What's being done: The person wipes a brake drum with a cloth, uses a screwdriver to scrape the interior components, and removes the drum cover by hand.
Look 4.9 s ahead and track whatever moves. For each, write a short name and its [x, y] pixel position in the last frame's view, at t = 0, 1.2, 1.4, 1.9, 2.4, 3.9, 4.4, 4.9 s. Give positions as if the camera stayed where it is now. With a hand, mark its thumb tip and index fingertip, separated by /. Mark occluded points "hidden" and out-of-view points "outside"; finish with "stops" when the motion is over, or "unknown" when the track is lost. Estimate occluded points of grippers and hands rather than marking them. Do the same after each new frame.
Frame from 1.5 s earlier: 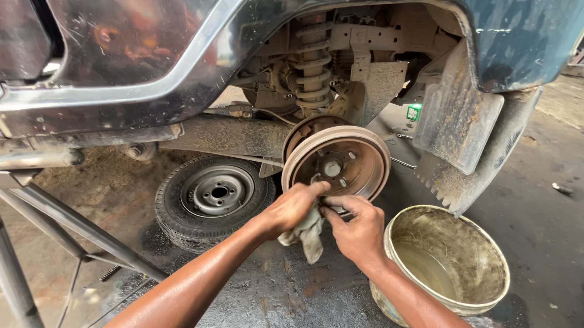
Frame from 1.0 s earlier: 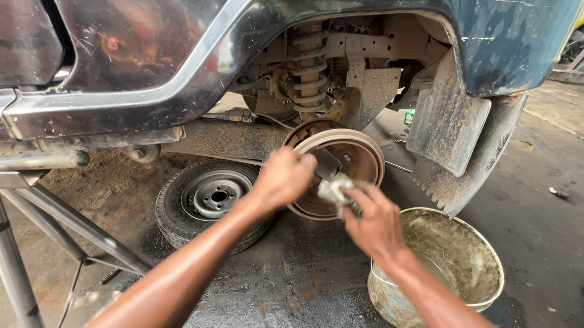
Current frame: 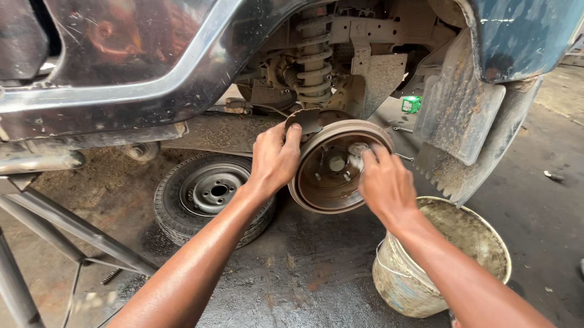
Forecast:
dirty off-white cloth: [359, 155] [315, 216] [342, 223] [347, 242] [312, 212] [333, 225] [308, 199] [372, 179]
dark piece of sandpaper: [305, 121] [308, 127] [307, 125] [304, 126] [302, 125] [286, 125] [307, 134] [288, 197]
left hand: [294, 124]/[296, 127] [297, 129]/[298, 129] [296, 129]/[299, 129] [294, 128]/[298, 127] [294, 129]/[297, 130] [280, 135]/[282, 148] [326, 149]/[308, 128] [315, 201]/[303, 196]
right hand: [371, 172]/[369, 150] [323, 208]/[332, 195] [330, 199]/[351, 193] [353, 219]/[347, 192] [304, 197]/[303, 193] [365, 198]/[364, 193] [330, 194]/[327, 187] [366, 200]/[365, 190]

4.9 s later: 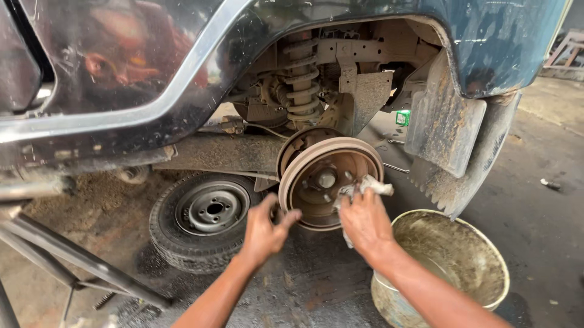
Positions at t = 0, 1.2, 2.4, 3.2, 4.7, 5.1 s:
dirty off-white cloth: [360, 191] [281, 227] [286, 194] [333, 249] [290, 249] [263, 213]
dark piece of sandpaper: [275, 211] [272, 165] [269, 175] [265, 183] [324, 218] [329, 215]
left hand: [301, 216]/[290, 210] [299, 176]/[280, 177] [293, 183]/[280, 181] [291, 196]/[275, 190] [322, 202]/[307, 220] [282, 189]/[278, 171]
right hand: [354, 213]/[353, 203] [332, 225]/[315, 211] [300, 194]/[299, 185] [344, 221]/[334, 202] [336, 214]/[334, 202] [338, 220]/[334, 206]

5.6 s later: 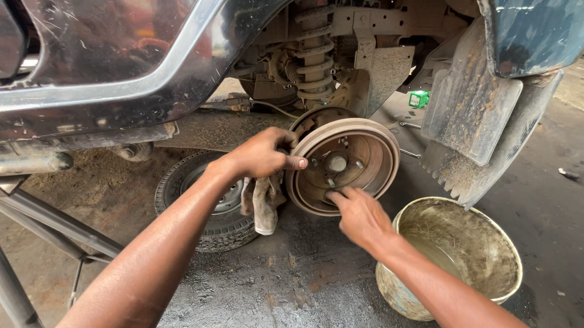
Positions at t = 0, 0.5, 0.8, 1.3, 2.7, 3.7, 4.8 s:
dirty off-white cloth: [262, 202] [258, 208] [262, 209] [266, 220] [276, 245] [266, 217] [267, 216]
dark piece of sandpaper: [330, 196] [303, 200] hidden hidden hidden hidden hidden
left hand: [307, 165]/[290, 164] [303, 169]/[301, 149] [305, 171]/[301, 148] [299, 177]/[296, 163] [296, 193]/[291, 179] [306, 164]/[295, 155] [305, 175]/[296, 161]
right hand: [352, 213]/[332, 191] [302, 215]/[309, 201] [297, 237]/[310, 203] [349, 238]/[330, 186] [329, 249]/[326, 211] [354, 217]/[332, 186] [310, 238]/[312, 196]

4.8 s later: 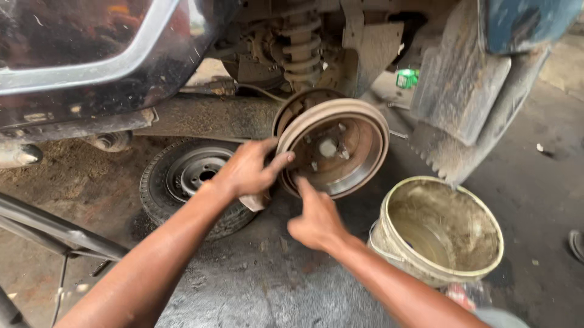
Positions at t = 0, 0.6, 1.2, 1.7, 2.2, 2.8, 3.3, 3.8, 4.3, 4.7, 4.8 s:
dirty off-white cloth: [255, 200] [224, 219] [256, 225] [253, 208] [250, 237] [256, 221] [258, 215] [266, 224] [235, 228] [260, 212] [262, 211]
dark piece of sandpaper: hidden hidden hidden hidden hidden [340, 182] [323, 190] [306, 198] hidden hidden hidden
left hand: [293, 156]/[285, 143] [284, 169]/[268, 142] [282, 172]/[266, 177] [293, 149]/[276, 151] [291, 189]/[275, 180] [295, 156]/[276, 157] [293, 155]/[276, 156] [293, 167]/[278, 166] [281, 169]/[264, 163] [290, 148]/[273, 148] [288, 151]/[272, 153]
right hand: [301, 220]/[302, 179] [303, 239]/[306, 183] [352, 212]/[334, 162] [300, 233]/[310, 187] [341, 220]/[326, 170] [355, 204]/[331, 183] [346, 215]/[322, 183] [325, 224]/[311, 185] [346, 207]/[325, 178] [330, 218]/[312, 185] [345, 212]/[325, 180]

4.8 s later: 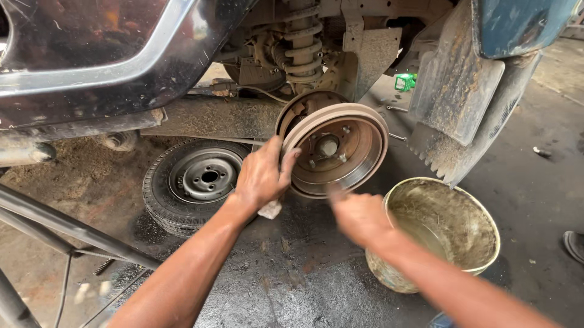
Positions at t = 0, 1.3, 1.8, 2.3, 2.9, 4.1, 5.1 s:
dirty off-white cloth: [270, 209] [252, 238] [268, 223] [242, 234] [267, 215] [286, 210] [273, 221]
left hand: [296, 152]/[280, 153] [306, 174]/[274, 190] [300, 160]/[287, 160] [303, 180]/[282, 171] [296, 166]/[281, 146] [299, 163]/[290, 163] [288, 162]/[279, 159]
right hand: [350, 211]/[330, 180] [318, 206]/[315, 188] [333, 213]/[322, 197] [330, 217]/[318, 190] [311, 208]/[308, 191] [304, 199]/[312, 205] [323, 224]/[328, 212]

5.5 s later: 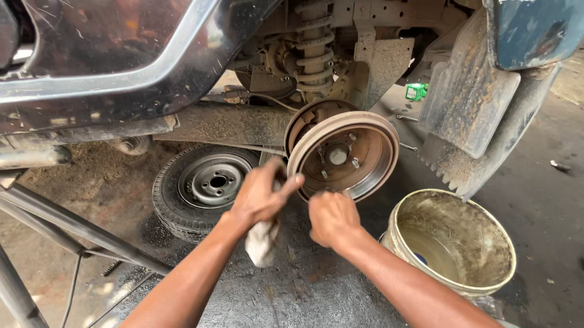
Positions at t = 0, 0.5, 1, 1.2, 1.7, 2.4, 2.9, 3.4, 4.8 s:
dirty off-white cloth: [262, 240] [270, 229] [269, 228] [279, 232] [275, 202] [266, 244] [280, 233] [261, 198] [278, 242]
rusty round brake drum: [342, 159] [333, 161] [337, 157] [334, 158] [342, 165] [334, 158] [336, 160] [329, 158] [337, 170]
left hand: [302, 178]/[281, 177] [296, 164]/[281, 164] [296, 162]/[282, 161] [293, 182]/[284, 186] [297, 167]/[285, 163] [299, 176]/[275, 163] [297, 183]/[282, 181] [285, 150]/[268, 150] [293, 190]/[281, 190]
right hand: [325, 230]/[327, 218] [339, 214]/[325, 174] [318, 233]/[322, 206] [354, 211]/[335, 167] [317, 232]/[315, 203] [320, 242]/[317, 191] [339, 215]/[332, 159] [317, 237]/[318, 190] [357, 221]/[338, 179]

